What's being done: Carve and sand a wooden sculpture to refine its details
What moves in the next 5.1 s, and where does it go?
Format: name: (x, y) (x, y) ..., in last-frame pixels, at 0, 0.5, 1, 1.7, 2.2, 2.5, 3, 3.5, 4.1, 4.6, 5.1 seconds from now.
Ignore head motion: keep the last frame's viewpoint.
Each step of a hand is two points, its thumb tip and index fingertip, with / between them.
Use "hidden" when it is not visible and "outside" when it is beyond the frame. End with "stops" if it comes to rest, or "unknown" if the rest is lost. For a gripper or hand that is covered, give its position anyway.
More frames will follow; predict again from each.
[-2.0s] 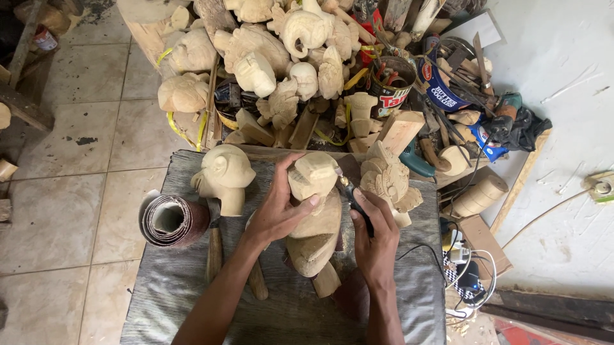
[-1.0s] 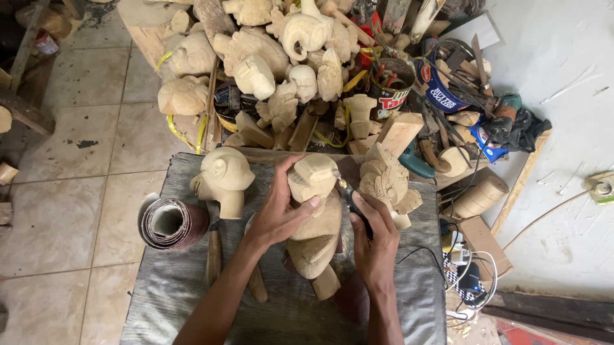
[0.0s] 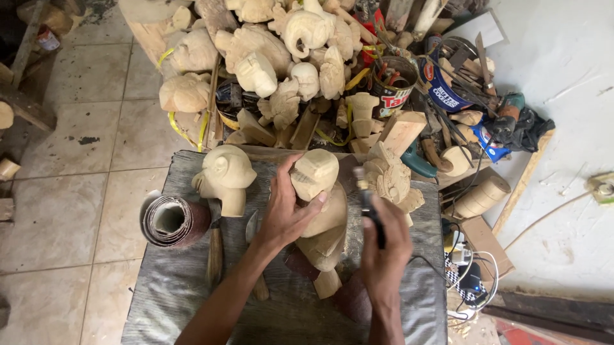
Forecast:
large pale wooden head sculpture: (319, 207) (314, 189) (320, 196) (314, 187) (312, 178) stops
black rotary tool: (370, 207) (353, 208) (354, 209) (353, 214) (344, 212) (342, 213) (353, 199) (348, 207) (343, 209) stops
left hand: (323, 199)/(300, 158) (328, 201)/(285, 157) (333, 215)/(315, 160) (326, 215)/(293, 158) (327, 196)/(296, 151) (326, 195)/(297, 151) (329, 201)/(295, 147) stops
right hand: (369, 218)/(374, 196) (349, 231)/(360, 194) (354, 231)/(360, 197) (353, 232)/(354, 198) (344, 230)/(344, 196) (342, 229)/(342, 195) (348, 216)/(357, 180) (345, 224)/(349, 190) (343, 225)/(346, 190) (342, 227)/(346, 191) (339, 231)/(343, 194)

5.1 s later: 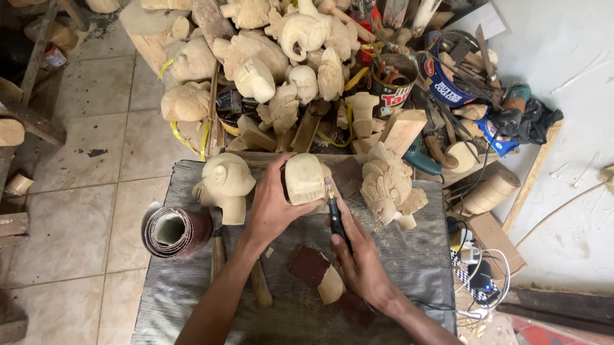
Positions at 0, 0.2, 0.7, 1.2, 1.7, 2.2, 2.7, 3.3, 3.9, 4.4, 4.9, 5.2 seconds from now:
large pale wooden head sculpture: (306, 181) (306, 182) (306, 181) (305, 182) (306, 180) (306, 181) (307, 181) (312, 188) (313, 204) (298, 209) (293, 210) (292, 208)
black rotary tool: (337, 217) (336, 217) (334, 217) (334, 217) (335, 218) (334, 217) (337, 212) (354, 204) (369, 201) (346, 182) stops
left hand: (322, 204)/(290, 156) (322, 203)/(293, 156) (321, 203)/(292, 155) (321, 203)/(291, 156) (321, 202)/(290, 154) (320, 203)/(291, 155) (323, 206)/(292, 155) (324, 211)/(285, 157) (319, 205)/(296, 161) (300, 197)/(296, 159) (299, 188)/(299, 150) (297, 186)/(300, 150)
right hand: (335, 236)/(338, 198) (336, 237)/(338, 200) (334, 234)/(338, 196) (333, 236)/(337, 197) (334, 236)/(335, 196) (334, 236)/(336, 198) (337, 230)/(340, 191) (356, 222)/(358, 183) (365, 217)/(369, 183) (347, 198)/(341, 172) (339, 190)/(334, 170) (341, 197)/(330, 172)

